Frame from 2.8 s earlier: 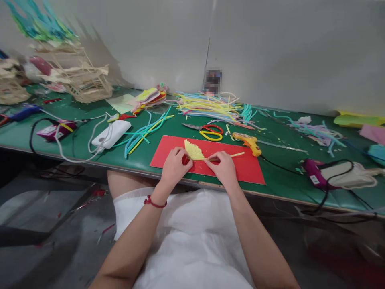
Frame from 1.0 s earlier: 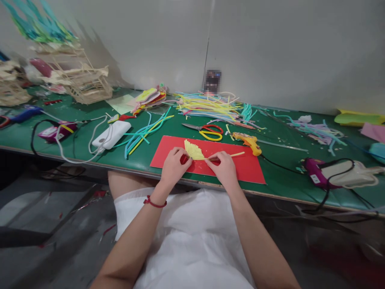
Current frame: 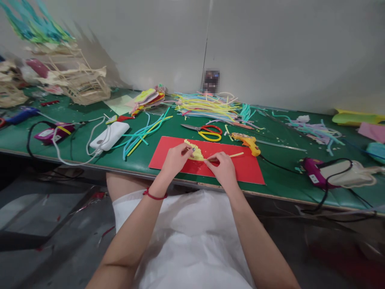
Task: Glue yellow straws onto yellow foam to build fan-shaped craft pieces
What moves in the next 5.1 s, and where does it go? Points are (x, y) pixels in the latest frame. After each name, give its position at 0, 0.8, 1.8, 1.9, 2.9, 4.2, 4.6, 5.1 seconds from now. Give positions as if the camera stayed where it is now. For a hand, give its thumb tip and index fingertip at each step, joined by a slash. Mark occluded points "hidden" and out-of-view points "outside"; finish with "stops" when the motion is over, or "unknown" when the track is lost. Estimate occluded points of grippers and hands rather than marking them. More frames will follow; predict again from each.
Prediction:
left hand: (192, 150)/(193, 152) (190, 153)/(194, 147) (192, 153)/(193, 143) (193, 154)/(194, 143) (181, 149)/(185, 146) (180, 148)/(181, 145) (183, 153)/(181, 152) (182, 152)/(180, 151)
right hand: (205, 160)/(208, 162) (208, 157)/(209, 157) (202, 154)/(198, 155) (202, 154)/(198, 155) (197, 170)/(191, 164) (194, 150)/(197, 153) (206, 147)/(209, 153) (218, 143)/(215, 152)

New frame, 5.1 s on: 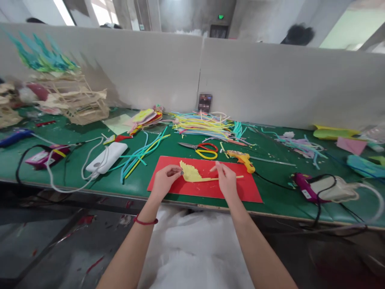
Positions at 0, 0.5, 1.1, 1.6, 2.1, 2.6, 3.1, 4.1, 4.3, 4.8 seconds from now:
pale yellow fuzzy straw: hidden hidden hidden hidden hidden hidden hidden (216, 163) (225, 164) (247, 170)
left hand: (182, 173)/(180, 171) (181, 174)/(182, 171) (181, 171)/(180, 169) (183, 173)/(181, 174) (181, 170)/(183, 170) (178, 173)/(180, 172) (176, 175)/(177, 173) (175, 174)/(176, 174) (176, 173)/(176, 175) (180, 167)/(181, 163)
right hand: (217, 163)/(214, 170) (242, 163)/(246, 162) (249, 153)/(249, 157) (243, 154)/(244, 160) (241, 153)/(241, 157) (224, 137)/(222, 137) (206, 127)/(205, 128) (222, 152)/(219, 148) (226, 153)/(222, 149) (243, 153)/(236, 148)

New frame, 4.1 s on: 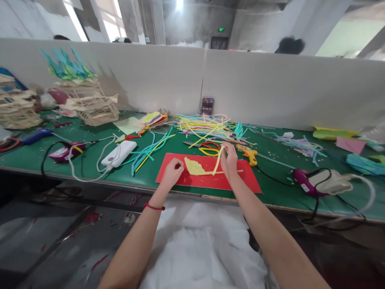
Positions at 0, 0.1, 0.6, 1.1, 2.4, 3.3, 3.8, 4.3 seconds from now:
pale yellow fuzzy straw: (218, 159) (226, 160) (247, 164) (243, 162) (241, 162) (241, 161) (231, 173) (233, 173)
left hand: (181, 169)/(181, 168) (181, 168)/(181, 169) (185, 163)/(186, 159) (197, 166)/(199, 164) (198, 155)/(198, 157) (201, 155)/(201, 156) (215, 148)/(211, 145) (214, 150)/(210, 146)
right hand: (223, 148)/(220, 146) (227, 149)/(224, 146) (243, 149)/(236, 145) (243, 148)/(236, 146) (244, 149)/(238, 145) (243, 147)/(237, 145) (215, 152)/(212, 149) (216, 151)/(212, 153)

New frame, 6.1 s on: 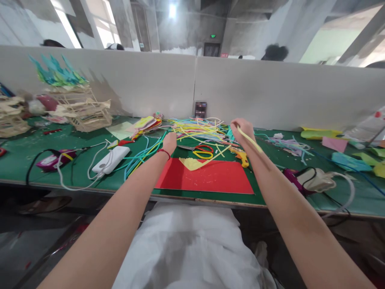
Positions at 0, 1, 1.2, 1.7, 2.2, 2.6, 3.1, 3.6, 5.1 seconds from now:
pale yellow fuzzy straw: (247, 136) (267, 114) (280, 103) (246, 130) (225, 164) (219, 165) (216, 167) (212, 152) (217, 159)
left hand: (175, 139)/(178, 140) (211, 158)/(212, 160) (210, 159)/(212, 160) (213, 154)/(213, 154) (196, 155)/(198, 155) (195, 156)/(199, 154) (194, 155)/(197, 156) (199, 159)/(200, 158) (194, 155)/(194, 154)
right hand: (233, 124)/(229, 127) (232, 122)/(238, 124) (248, 107)/(252, 108) (232, 114)/(235, 112) (208, 148)/(202, 150) (202, 152)/(196, 153) (199, 154)/(195, 154) (213, 154)/(212, 140) (199, 155)/(197, 156)

